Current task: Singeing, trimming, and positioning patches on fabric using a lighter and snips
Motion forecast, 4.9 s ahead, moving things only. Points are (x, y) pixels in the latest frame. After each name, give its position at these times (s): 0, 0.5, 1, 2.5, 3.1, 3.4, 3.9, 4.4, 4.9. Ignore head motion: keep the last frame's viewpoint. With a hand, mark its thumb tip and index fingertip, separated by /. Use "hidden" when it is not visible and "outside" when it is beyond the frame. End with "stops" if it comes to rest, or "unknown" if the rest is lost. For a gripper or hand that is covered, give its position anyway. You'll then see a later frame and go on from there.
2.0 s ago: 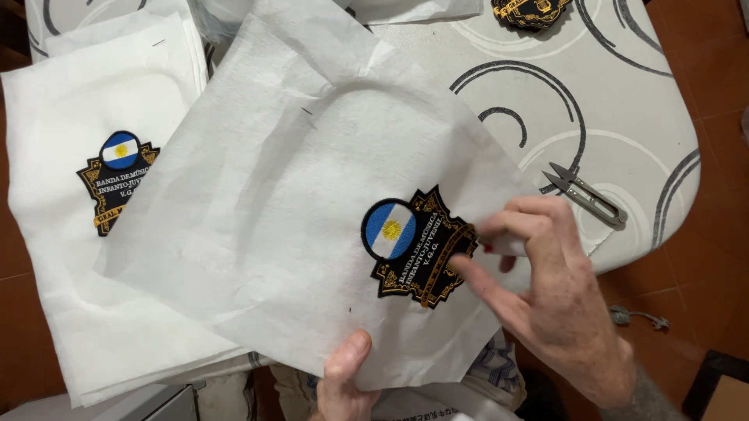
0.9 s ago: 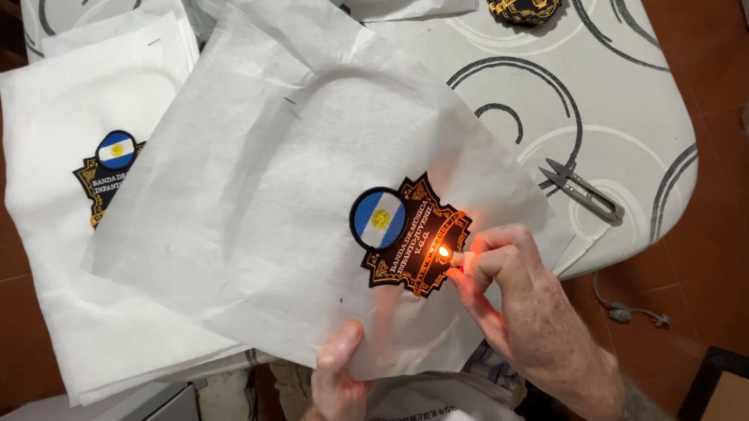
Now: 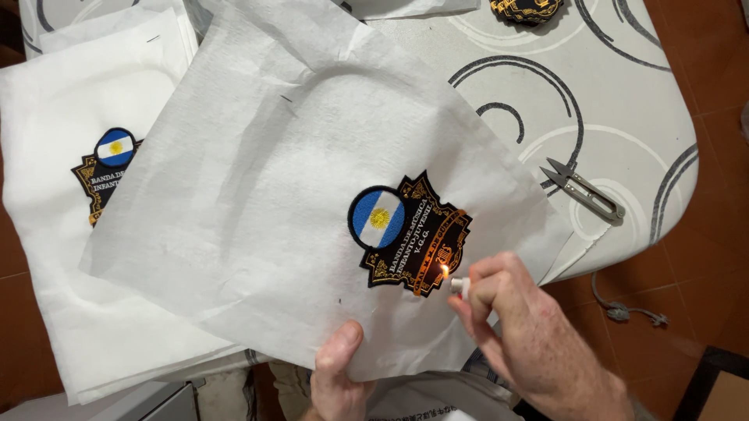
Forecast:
white backing sheet with embroidered patch: (331, 195) (330, 196) (331, 196) (356, 204) (432, 241) (424, 214) (445, 251) (459, 234) (475, 234)
white lighter: (468, 288) (489, 262) (484, 263) (631, 146) (613, 135) stops
metal thread snips: (585, 192) (585, 192) (585, 192) (585, 192) (606, 229) (633, 187) (711, 187) (539, 210) (545, 206)
left hand: (365, 343)/(356, 317) (356, 343)/(359, 308) (355, 339)/(358, 307) (346, 314)/(318, 289) (400, 167)/(408, 144) (423, 147)/(420, 127) (506, 340)/(505, 273) (464, 245)/(454, 222) (459, 233)/(467, 224)
right hand: (456, 305)/(480, 308) (477, 280)/(502, 283) (473, 277)/(500, 281) (630, 147)/(639, 135) (584, 227)/(594, 208) (615, 197)/(631, 169) (734, 203)/(722, 174) (521, 225)/(519, 194) (526, 220)/(529, 188)

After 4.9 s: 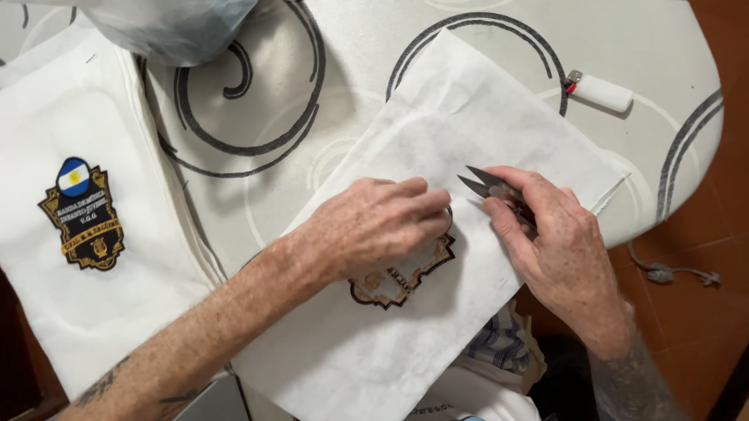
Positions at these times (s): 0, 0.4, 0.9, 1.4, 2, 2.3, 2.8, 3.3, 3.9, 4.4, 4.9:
metal thread snips: (501, 194) (501, 198) (458, 231) (456, 227) (495, 220) (496, 220) (495, 218) (491, 231) (476, 234) (506, 225) (510, 243)
left hand: (421, 227)/(426, 217) (399, 210)/(396, 199) (411, 248)/(405, 212) (410, 253)/(402, 212) (442, 212)/(420, 214) (437, 218)/(428, 207) (438, 212)/(434, 211) (428, 208)/(427, 211) (429, 203)/(425, 208) (332, 117)/(327, 104) outside
right hand: (482, 211)/(487, 172) (479, 225)/(487, 178) (451, 238)/(449, 205) (446, 235)/(446, 200) (473, 227)/(488, 185) (475, 227)/(485, 187) (476, 227)/(484, 188) (468, 236)/(470, 194) (450, 240)/(453, 211) (480, 230)/(488, 198) (488, 248)/(495, 213)

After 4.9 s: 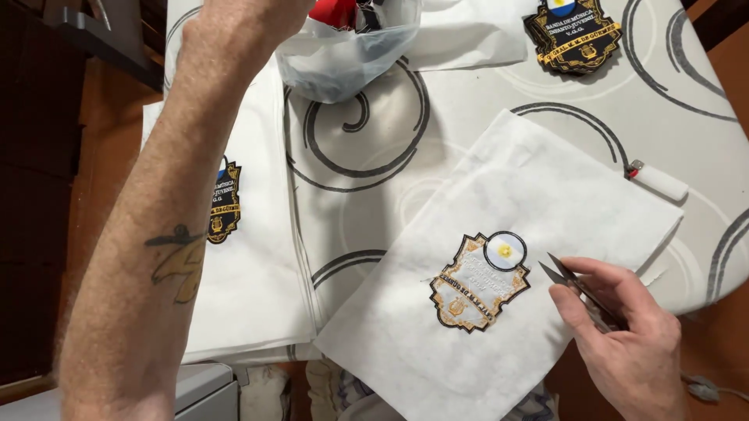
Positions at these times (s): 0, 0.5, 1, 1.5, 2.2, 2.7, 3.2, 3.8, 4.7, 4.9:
metal thread snips: (580, 291) (554, 307) (533, 291) (517, 293) (507, 294) (506, 293) (518, 295) (525, 295) stops
left hand: (315, 10)/outside (445, 293)/(454, 268) (460, 286)/(464, 272) (461, 279)/(459, 278) (467, 281)/(464, 280) (467, 283)/(464, 278) (462, 280)/(458, 269) (462, 273)/(469, 267) (479, 294)/(488, 285) (482, 303)/(474, 257)
right hand: (558, 292)/(569, 264) (529, 317)/(535, 278) (509, 297)/(516, 266) (500, 299)/(505, 269) (495, 301)/(497, 270) (493, 298)/(498, 269) (500, 301)/(506, 271) (508, 297)/(516, 270) stops

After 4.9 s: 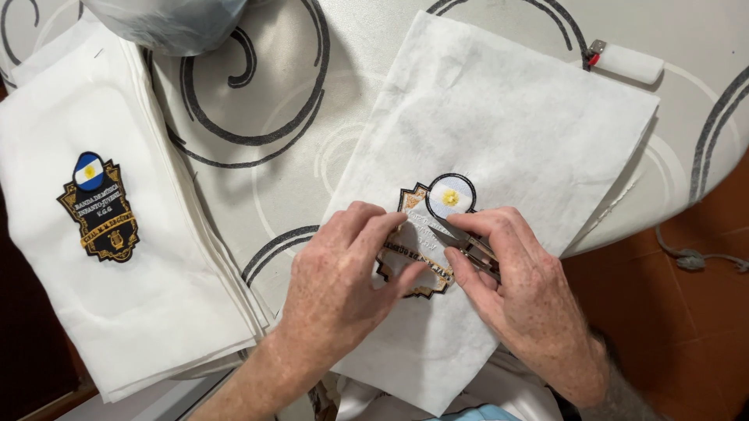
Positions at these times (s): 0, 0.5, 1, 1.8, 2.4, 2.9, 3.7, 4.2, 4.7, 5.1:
metal thread snips: (470, 249) (469, 249) (462, 261) (445, 241) (484, 257) (467, 259) (415, 249) (400, 242) (392, 241) (462, 246)
left hand: (424, 267)/(401, 218) (416, 242)/(414, 235) (409, 237)/(407, 233) (396, 221)/(392, 218) outside (191, 50)/outside (344, 244)/(347, 252) (362, 222)/(349, 232) (354, 225)/(348, 234) outside
right hand: (452, 254)/(453, 221) (450, 256)/(452, 223) (438, 267)/(436, 228) (422, 245)/(411, 216) (459, 262)/(457, 223) (447, 271)/(444, 226) (406, 263)/(400, 225) (390, 257)/(382, 220) (383, 246)/(373, 223) (437, 257)/(435, 208)

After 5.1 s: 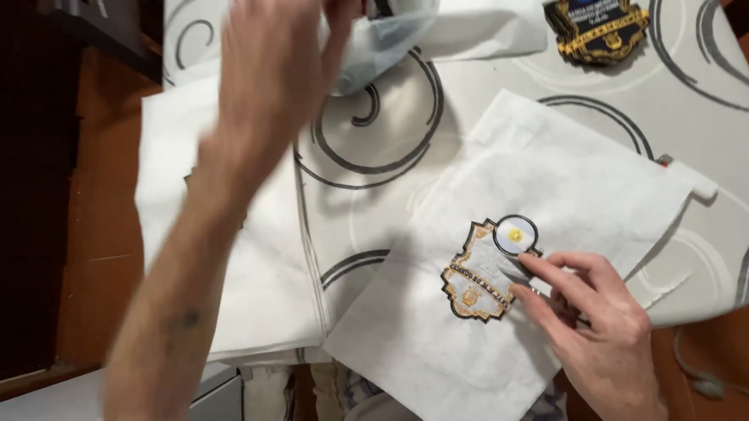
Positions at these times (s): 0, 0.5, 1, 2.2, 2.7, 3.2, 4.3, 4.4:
white backing sheet with embroidered patch: (503, 255) (503, 255) (503, 255) (503, 255) (494, 251) (486, 250) (466, 289) (465, 289)
metal thread snips: (544, 290) (557, 296) (545, 301) (590, 298) (746, 262) (744, 221) (712, 134) (712, 134)
left hand: (344, 0)/(341, 10) (358, 72)/(370, 40) (442, 318)/(449, 292) (456, 306)/(472, 282) (520, 362)/(511, 288) (467, 244)/(434, 176) (512, 364)/(507, 329) (491, 310)/(491, 256)
right hand: (517, 295)/(525, 254) (536, 301)/(541, 266) (527, 306)/(530, 272) (563, 295)/(577, 264) (715, 247)/outside (724, 210)/outside (532, 229)/(510, 175) (497, 229)/(489, 181)

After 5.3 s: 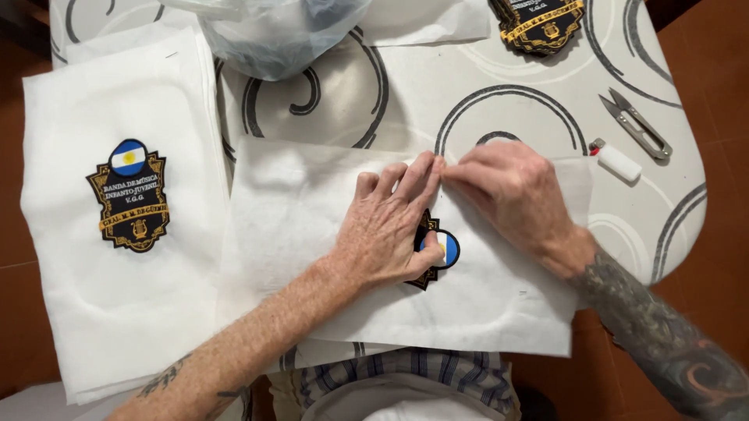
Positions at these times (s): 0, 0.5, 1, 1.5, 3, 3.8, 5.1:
left hand: (434, 240)/(437, 159) (444, 226)/(439, 158) (441, 246)/(430, 186) (439, 246)/(439, 186) (438, 250)/(435, 199) (427, 250)/(441, 216) (459, 282)/(448, 226)
right hand: (443, 183)/(447, 173) (445, 178)/(449, 169) (461, 198)/(457, 177) (452, 208)/(448, 191) (454, 232)/(453, 213) (483, 240)/(458, 222) (487, 273)/(477, 240)

